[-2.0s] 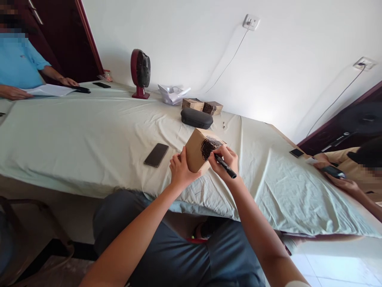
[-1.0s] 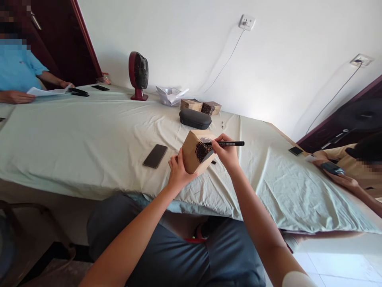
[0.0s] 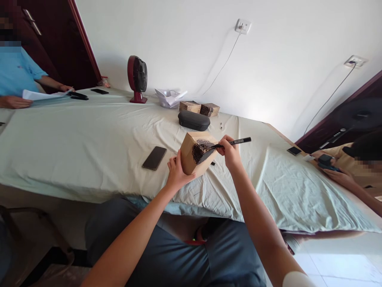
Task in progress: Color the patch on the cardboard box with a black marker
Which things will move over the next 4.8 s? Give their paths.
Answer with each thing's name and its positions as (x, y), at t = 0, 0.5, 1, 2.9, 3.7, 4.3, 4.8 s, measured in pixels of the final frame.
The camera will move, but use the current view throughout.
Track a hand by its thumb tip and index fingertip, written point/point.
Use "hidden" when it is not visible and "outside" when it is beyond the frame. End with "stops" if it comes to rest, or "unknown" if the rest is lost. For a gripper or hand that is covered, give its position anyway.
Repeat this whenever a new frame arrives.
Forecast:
black marker: (233, 143) (225, 164) (232, 175) (223, 164) (224, 167) stops
right hand: (218, 142)/(224, 147) (210, 155)/(213, 158) (236, 172)/(232, 166) (209, 163)/(212, 166) (211, 164)/(212, 167) (209, 165)/(206, 163) (209, 163)/(209, 160)

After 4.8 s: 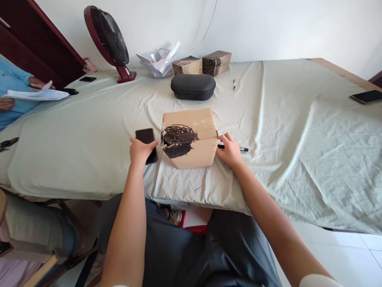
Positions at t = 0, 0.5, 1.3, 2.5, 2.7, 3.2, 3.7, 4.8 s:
black smartphone: (146, 145) (150, 150) (162, 166) (138, 158) (146, 154) (160, 150) stops

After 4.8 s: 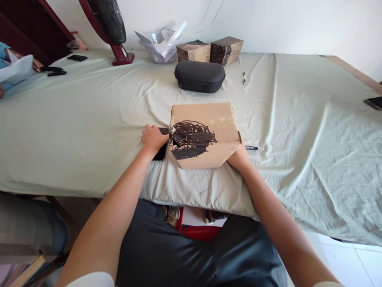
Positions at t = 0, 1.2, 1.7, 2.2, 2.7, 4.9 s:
cardboard box with black scribbled patch: (204, 136) (204, 136) (204, 136) (204, 136) (199, 137) (236, 136)
left hand: (169, 132)/(157, 129) (168, 141)/(157, 135) (157, 145)/(152, 140) (164, 147)/(151, 134) (193, 151)/(187, 107) (216, 176)/(208, 151)
right hand: (219, 147)/(217, 141) (222, 150)/(221, 149) unknown

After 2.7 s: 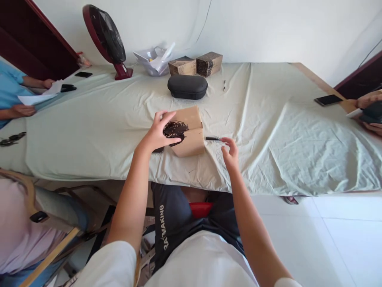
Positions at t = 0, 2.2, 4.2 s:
cardboard box with black scribbled patch: (185, 132) (211, 131) (208, 142)
left hand: (180, 140)/(175, 113) (197, 157)/(193, 142) (184, 155)/(191, 142)
right hand: (221, 147)/(220, 139) (225, 153)/(225, 132) (228, 160)/(253, 131)

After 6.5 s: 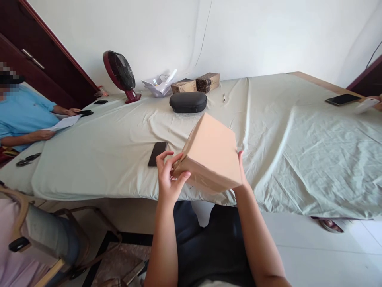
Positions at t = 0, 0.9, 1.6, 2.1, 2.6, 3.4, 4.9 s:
cardboard box with black scribbled patch: (209, 153) (209, 150) (198, 165) (200, 154) (198, 153) (202, 149) (206, 152)
black marker: hidden hidden (228, 149) (228, 149) (228, 149) hidden (258, 128)
right hand: (239, 149)/(214, 149) (216, 175)/(226, 139) (227, 159)/(217, 147) unknown

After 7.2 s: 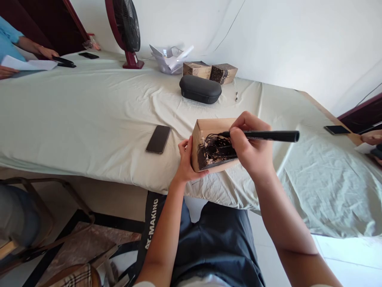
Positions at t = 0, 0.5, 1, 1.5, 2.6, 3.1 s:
cardboard box with black scribbled patch: (217, 145) (219, 146) (218, 145) (196, 137) (206, 144) (209, 142)
black marker: (263, 136) (285, 138) (282, 156) (274, 169) (244, 157) (244, 154)
left hand: (210, 176)/(190, 137) (210, 177)/(190, 137) (208, 174)/(189, 137) (190, 157)/(176, 135) (193, 161)/(186, 140) (194, 162)/(187, 138)
right hand: (229, 129)/(235, 139) (250, 136)/(255, 146) (247, 154)/(251, 163) (267, 167)/(267, 157) (223, 149)/(220, 150) (220, 153)/(218, 151)

